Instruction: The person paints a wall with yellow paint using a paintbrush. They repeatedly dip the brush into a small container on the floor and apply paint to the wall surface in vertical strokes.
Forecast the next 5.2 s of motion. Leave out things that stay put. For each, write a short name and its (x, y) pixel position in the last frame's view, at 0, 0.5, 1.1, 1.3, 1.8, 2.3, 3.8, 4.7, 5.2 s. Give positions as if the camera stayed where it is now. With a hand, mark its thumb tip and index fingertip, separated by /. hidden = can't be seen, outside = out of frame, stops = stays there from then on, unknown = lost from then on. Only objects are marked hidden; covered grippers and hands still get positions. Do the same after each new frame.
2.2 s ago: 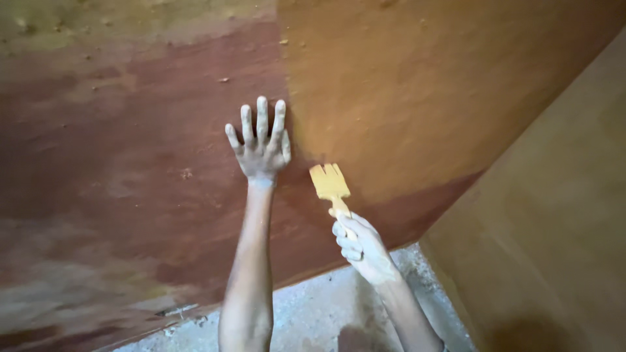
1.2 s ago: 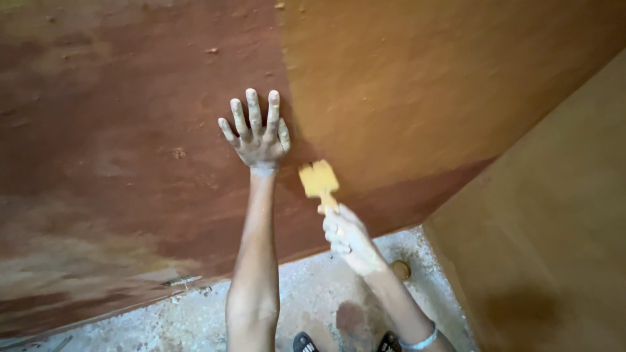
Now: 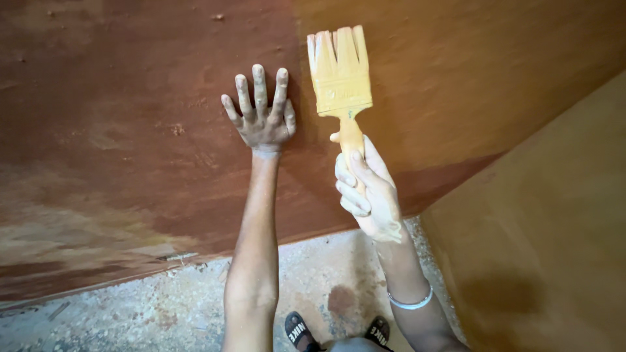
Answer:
yellow paint-covered paintbrush: (345, 108) (330, 177) (326, 187) (330, 187) (328, 151) (334, 140) (349, 171) (344, 161) (323, 177)
left hand: (285, 99)/(283, 71) (284, 96)/(281, 69) (284, 99)/(283, 73) (284, 99)/(282, 71) (286, 101)/(283, 74) (285, 101)/(282, 75) (285, 102)/(284, 78) (290, 108)/(288, 84) (290, 108)/(290, 85)
right hand: (357, 154)/(338, 140) (335, 197)/(325, 194) (333, 207)/(323, 204) (335, 205)/(326, 203) (334, 183)/(323, 174) (348, 177)/(333, 166) (354, 191)/(344, 188) (352, 185)/(341, 179) (331, 200)/(321, 195)

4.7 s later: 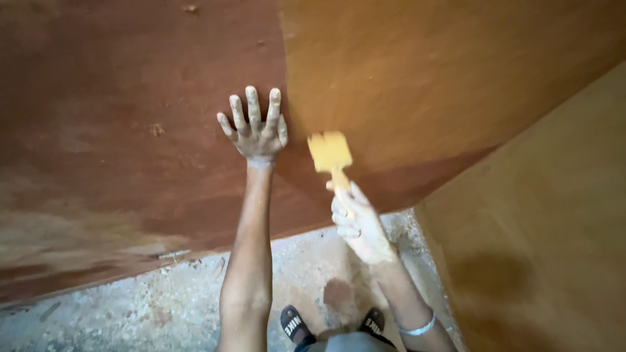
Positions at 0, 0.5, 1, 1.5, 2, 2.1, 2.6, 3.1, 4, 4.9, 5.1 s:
yellow paint-covered paintbrush: (335, 168) (314, 184) (329, 137) (316, 203) (320, 151) (315, 177) (335, 131) (323, 194) (319, 162) (335, 134) (330, 128)
right hand: (344, 193)/(332, 186) (322, 207)/(312, 202) (340, 179)/(325, 163) (319, 218)/(311, 216) (328, 187)/(316, 174) (322, 205)/(313, 197) (344, 177)/(329, 160) (328, 211)/(319, 207) (331, 192)/(318, 183) (347, 180)/(331, 164) (340, 172)/(325, 156)

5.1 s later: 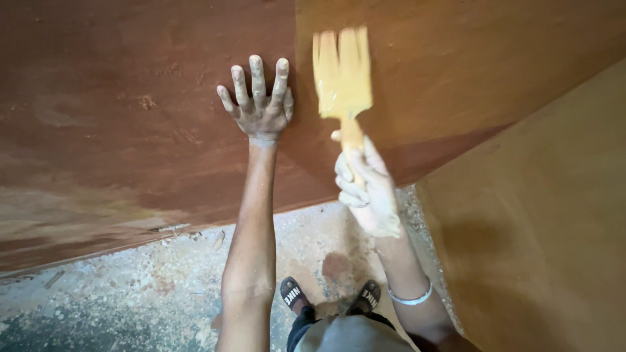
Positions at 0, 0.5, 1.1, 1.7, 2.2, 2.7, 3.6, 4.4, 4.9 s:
yellow paint-covered paintbrush: (346, 110) (334, 147) (329, 182) (335, 125) (338, 130) (337, 170) (328, 176) (341, 170) (338, 66)
right hand: (355, 157)/(340, 140) (344, 177)/(331, 168) (334, 196)/(324, 194) (346, 167)/(331, 151) (351, 173)/(336, 158) (342, 189)/(331, 182) (332, 190)/(322, 187) (345, 186)/(335, 183) (350, 127)/(333, 105)

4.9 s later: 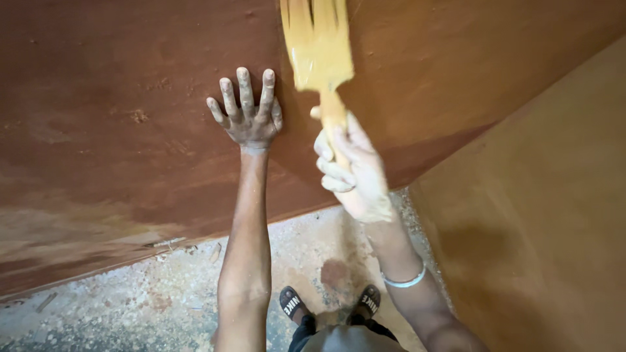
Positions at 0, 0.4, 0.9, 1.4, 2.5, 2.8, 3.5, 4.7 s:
yellow paint-covered paintbrush: (325, 80) (319, 168) (349, 94) (340, 123) (377, 46) (346, 147) (327, 126) (360, 214)
left hand: (269, 95)/(268, 71) (270, 94)/(268, 71) (270, 93)/(267, 68) (268, 91)/(265, 67) (268, 87)/(267, 64) (266, 86)/(266, 61) (264, 87)/(266, 60) (267, 160)/(257, 143)
right hand: (340, 137)/(323, 117) (326, 187)/(316, 184) (359, 140)/(343, 125) (357, 164)/(338, 154) (387, 105)/(364, 87) (352, 173)/(341, 166) (334, 160)/(323, 149) (368, 227)/(368, 229)

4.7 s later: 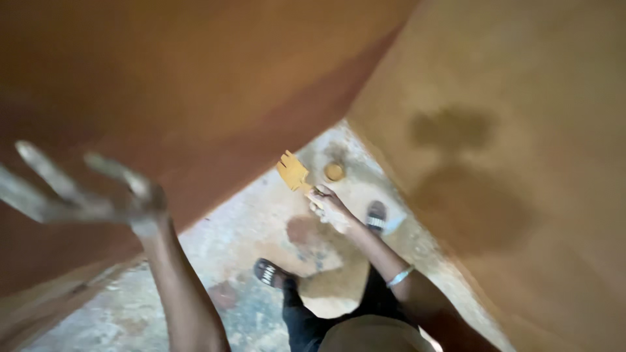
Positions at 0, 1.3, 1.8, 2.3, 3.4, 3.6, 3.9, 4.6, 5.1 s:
yellow paint-covered paintbrush: (300, 183) (348, 198) (348, 200) (356, 203) (350, 203) (355, 204) (356, 205) (347, 199) (356, 202)
left hand: (122, 143)/(87, 120) (339, 224)/(331, 211) (336, 224)/(329, 209) (328, 225)/(326, 206) (325, 225)/(327, 206) (325, 224)/(327, 205) stops
right hand: (311, 195)/(313, 198) (348, 200)/(350, 201) (354, 203)/(357, 207) (363, 204)/(364, 207) (367, 220)/(355, 207) (370, 220)/(360, 208) (372, 222)/(362, 209) (357, 207)/(355, 201) (367, 211)/(366, 202)

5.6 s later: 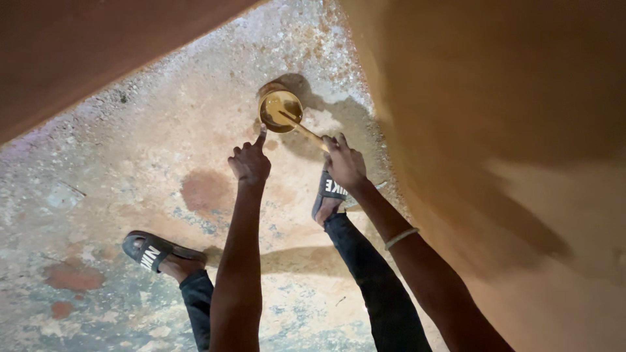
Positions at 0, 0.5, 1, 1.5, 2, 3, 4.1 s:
yellow paint-covered paintbrush: (305, 132) (298, 135) (297, 143) (115, 88) hidden hidden hidden
left hand: (259, 158)/(263, 126) (255, 160)/(261, 130) (251, 162)/(243, 134) unknown
right hand: (326, 157)/(326, 138) (323, 160)/(309, 134) (321, 177)/(321, 160) (166, 185)/(174, 123) unknown

